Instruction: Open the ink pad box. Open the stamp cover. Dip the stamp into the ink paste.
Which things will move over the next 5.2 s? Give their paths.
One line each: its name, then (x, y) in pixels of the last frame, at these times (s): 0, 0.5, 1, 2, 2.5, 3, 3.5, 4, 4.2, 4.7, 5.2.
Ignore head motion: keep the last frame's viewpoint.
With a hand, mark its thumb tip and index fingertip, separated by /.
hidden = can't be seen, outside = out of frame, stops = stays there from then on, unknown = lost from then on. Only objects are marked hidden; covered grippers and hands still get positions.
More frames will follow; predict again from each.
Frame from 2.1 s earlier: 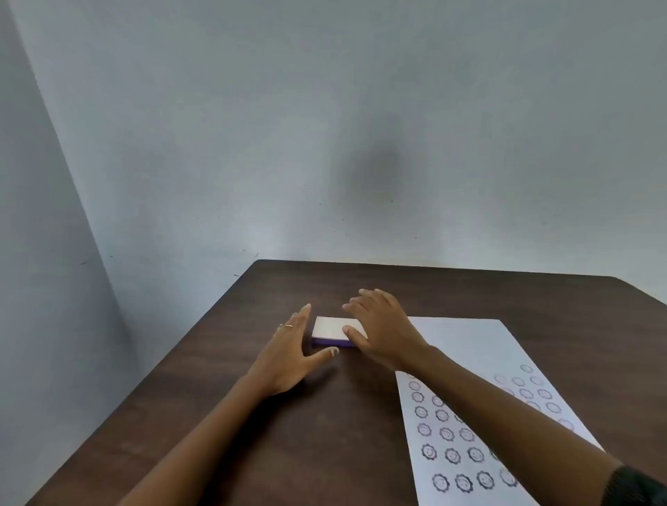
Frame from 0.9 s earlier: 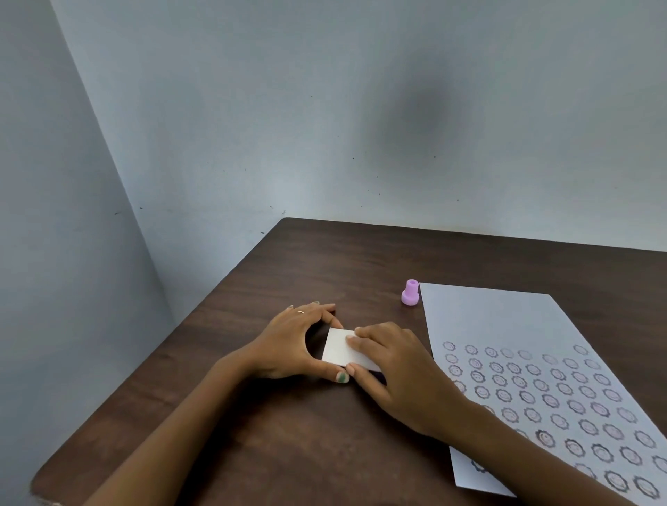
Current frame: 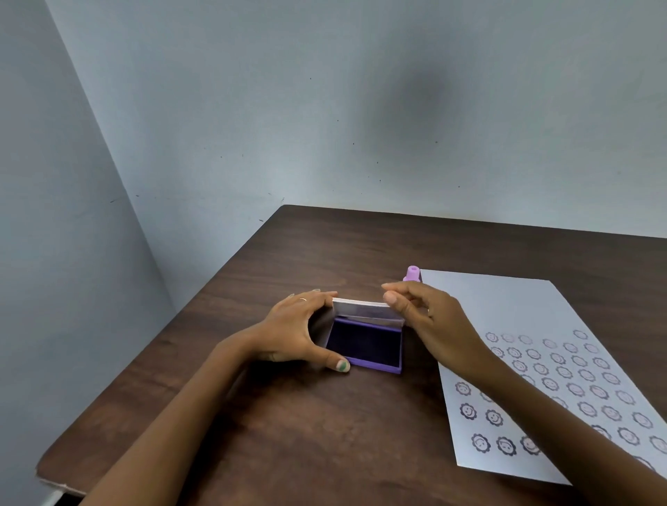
purple ink pad tray: (364, 346) (364, 346) (365, 346) (358, 343) (340, 348) stops
white ink pad lid: (368, 312) (368, 301) (366, 309) (358, 303) stops
small lilac stamp: (413, 275) (413, 275) (413, 275) (411, 278) (416, 316) (451, 292) (449, 293) (453, 290) (457, 287) (461, 289) (444, 296)
round stamp cover with yellow smiley: hidden hidden hidden hidden hidden (437, 297) (431, 298) (430, 295) (426, 290) (417, 327) (412, 329)
left hand: (348, 365)/(341, 304) (351, 361)/(349, 304) (349, 363)/(347, 289) (342, 362)/(338, 314) (354, 342)/(345, 289) (440, 296)/(432, 273) (441, 308)/(436, 279) (435, 305)/(432, 274) (432, 300)/(428, 274) (434, 323)/(429, 302) (348, 273)/(347, 276)
right hand: (389, 292)/(380, 281) (400, 281)/(398, 283) (408, 296)/(405, 283) (408, 270)/(409, 258) (411, 310)/(405, 302) (457, 292)/(444, 284) (453, 298)/(440, 290) (454, 299)/(443, 284) (460, 293)/(453, 277) (460, 292)/(457, 278) (445, 297)/(442, 284)

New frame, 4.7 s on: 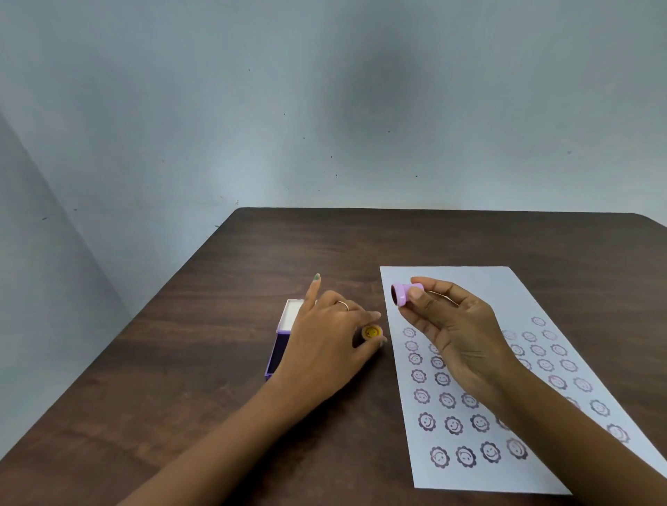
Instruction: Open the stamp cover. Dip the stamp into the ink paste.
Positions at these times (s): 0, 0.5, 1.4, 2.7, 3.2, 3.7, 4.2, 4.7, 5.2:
small lilac stamp: (406, 293) (390, 304) (282, 348) (277, 358) (278, 359) (270, 359) (278, 359) (278, 358) (273, 361)
round stamp cover with yellow smiley: (372, 333) (359, 342) stops
left hand: (388, 328)/(384, 304) (292, 283)/(293, 285) (263, 271)/(274, 287) (270, 277)/(281, 294) stops
right hand: (412, 293)/(410, 278) (394, 302)/(393, 286) (277, 352)/(270, 331) (272, 363)/(266, 347) (274, 361)/(268, 348) (270, 365)/(266, 362) (276, 355)/(269, 345) (277, 358)/(271, 347) (273, 362)/(270, 354)

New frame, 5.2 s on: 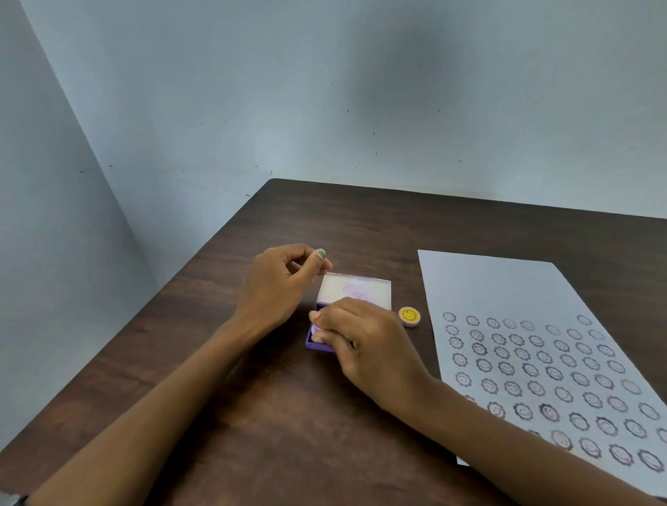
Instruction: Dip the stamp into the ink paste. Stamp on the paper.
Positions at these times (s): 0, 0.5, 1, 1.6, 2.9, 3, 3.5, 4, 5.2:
small lilac stamp: (316, 329) (430, 278) (607, 275) (598, 286) (566, 356) (566, 357) (566, 358) (561, 358) (560, 357)
white paper sheet with smiley prints: (520, 344) (520, 344) (520, 344) (491, 388) (495, 393) stops
left hand: (321, 248)/(328, 265) (326, 241)/(327, 251) (574, 338)/(549, 295) (556, 407)/(531, 327) (556, 414)/(529, 328) (557, 413)/(528, 328) (555, 413)/(529, 328) (558, 415)/(529, 331) (552, 410)/(526, 330)
right hand: (318, 329)/(315, 321) (426, 280)/(434, 263) (626, 276)/(621, 269) (624, 286)/(604, 271) (560, 363)/(561, 332) (560, 362)/(559, 332) (559, 365)/(562, 338) (556, 366)/(555, 340) (553, 361)/(557, 341)

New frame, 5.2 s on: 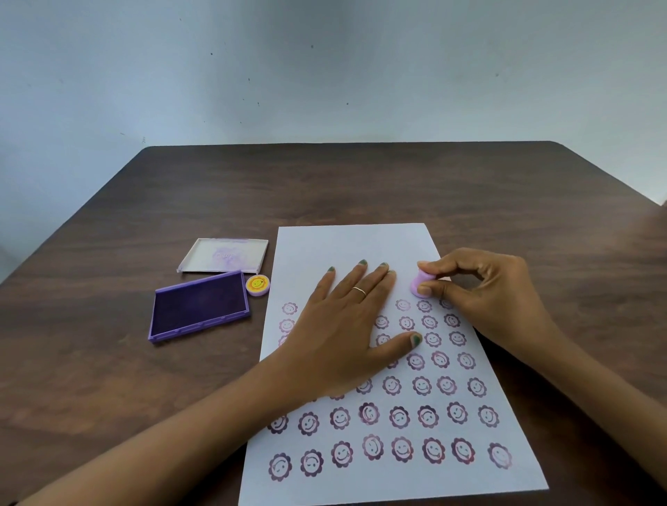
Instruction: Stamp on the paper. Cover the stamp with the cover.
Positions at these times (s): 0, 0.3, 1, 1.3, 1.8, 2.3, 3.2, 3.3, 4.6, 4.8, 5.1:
small lilac stamp: (423, 283) (424, 282) (423, 281) (423, 279) (480, 236) (466, 234) (364, 211) (359, 215) (348, 224) stops
round stamp cover with yellow smiley: (257, 285) (257, 285) (257, 285) (257, 285) (257, 285) (257, 285) (260, 284) (260, 285) (330, 224) stops
left hand: (415, 333)/(397, 264) (416, 331)/(398, 263) (415, 332)/(397, 262) (415, 331)/(397, 262) (416, 331)/(396, 264) (372, 259)/(368, 243) (276, 284)/(270, 266) (275, 284)/(268, 267) (329, 229)/(324, 212) stops
right hand: (418, 288)/(420, 269) (421, 287)/(419, 263) (420, 287)/(418, 263) (421, 288)/(422, 267) (483, 240)/(488, 218) (473, 236)/(473, 215) (366, 211)/(370, 194) (361, 214)/(366, 194) (358, 222)/(351, 208) stops

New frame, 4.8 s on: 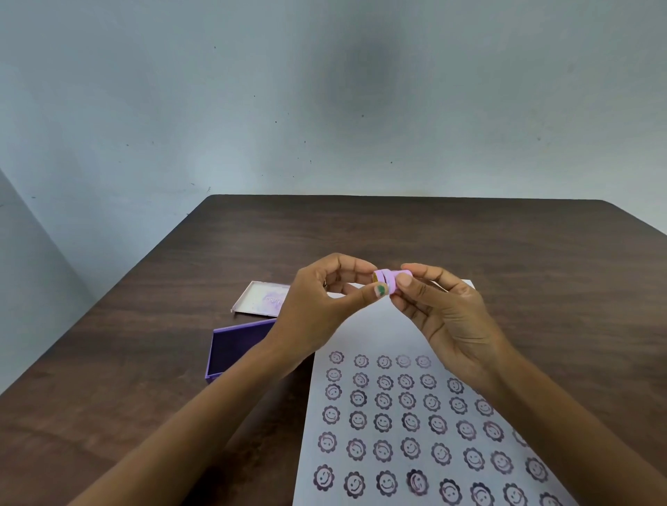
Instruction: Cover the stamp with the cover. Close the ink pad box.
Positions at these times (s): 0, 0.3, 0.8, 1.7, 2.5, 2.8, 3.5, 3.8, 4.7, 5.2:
purple ink pad tray: (240, 346) (240, 346) (240, 346) (240, 346) (240, 346) (243, 345) (252, 342) (253, 339) (251, 359) (254, 358)
white ink pad lid: (266, 299) (266, 299) (266, 299) (266, 299) (266, 299) (269, 300) (265, 296) (258, 292) (250, 333) (253, 334)
small lilac stamp: (397, 281) (396, 281) (417, 265) (405, 280) (315, 304) stops
round stamp cover with yellow smiley: (379, 281) (379, 282) (402, 267) (394, 286) hidden hidden hidden hidden hidden hidden
left hand: (382, 285)/(374, 269) (382, 285)/(374, 272) (411, 344)/(393, 291) (401, 329)/(393, 289) (233, 387)/(231, 283) (225, 385)/(226, 319) (229, 374)/(227, 281) (231, 369)/(218, 270) (231, 368)/(236, 312) (234, 365)/(237, 311)
right hand: (405, 281)/(400, 266) (406, 284)/(401, 267) (420, 265)/(428, 247) (399, 283)/(413, 265) (308, 302)/(315, 275) (287, 277)/(291, 277) (274, 268)/(272, 271) (267, 266)/(257, 266) (269, 358)/(256, 352) (255, 358)/(255, 306)

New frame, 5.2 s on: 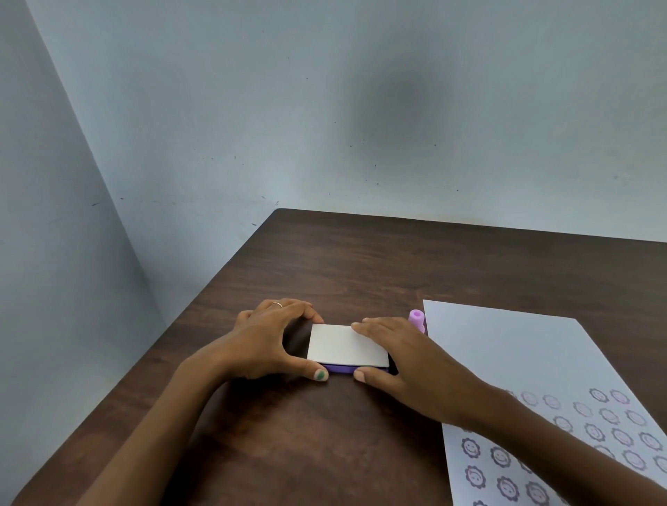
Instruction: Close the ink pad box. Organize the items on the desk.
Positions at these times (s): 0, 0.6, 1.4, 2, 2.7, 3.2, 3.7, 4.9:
purple ink pad tray: (347, 368) (345, 369) (361, 370) (368, 344) (375, 322) (378, 322) (375, 315) hidden
white ink pad lid: (348, 345) (346, 346) (361, 348) (352, 322) (359, 302) stops
small lilac stamp: (416, 320) (416, 320) (416, 320) (413, 324) (406, 297) stops
white paper sheet with smiley prints: (543, 413) (543, 413) (543, 413) (543, 413) (543, 413) (539, 413) (510, 376) (523, 380)
left hand: (327, 373)/(324, 321) (327, 372)/(325, 321) (374, 377)/(375, 312) (393, 383)/(376, 307) (395, 359)/(382, 291) (395, 353)/(384, 288) (392, 340)/(381, 285) (402, 336)/(409, 337)
right hand: (350, 369)/(346, 318) (353, 362)/(347, 322) (394, 362)/(384, 340) (405, 324)/(406, 307) (398, 297)/(402, 278) (444, 357)/(456, 312) (425, 326)/(441, 288) (507, 333)/(504, 292)

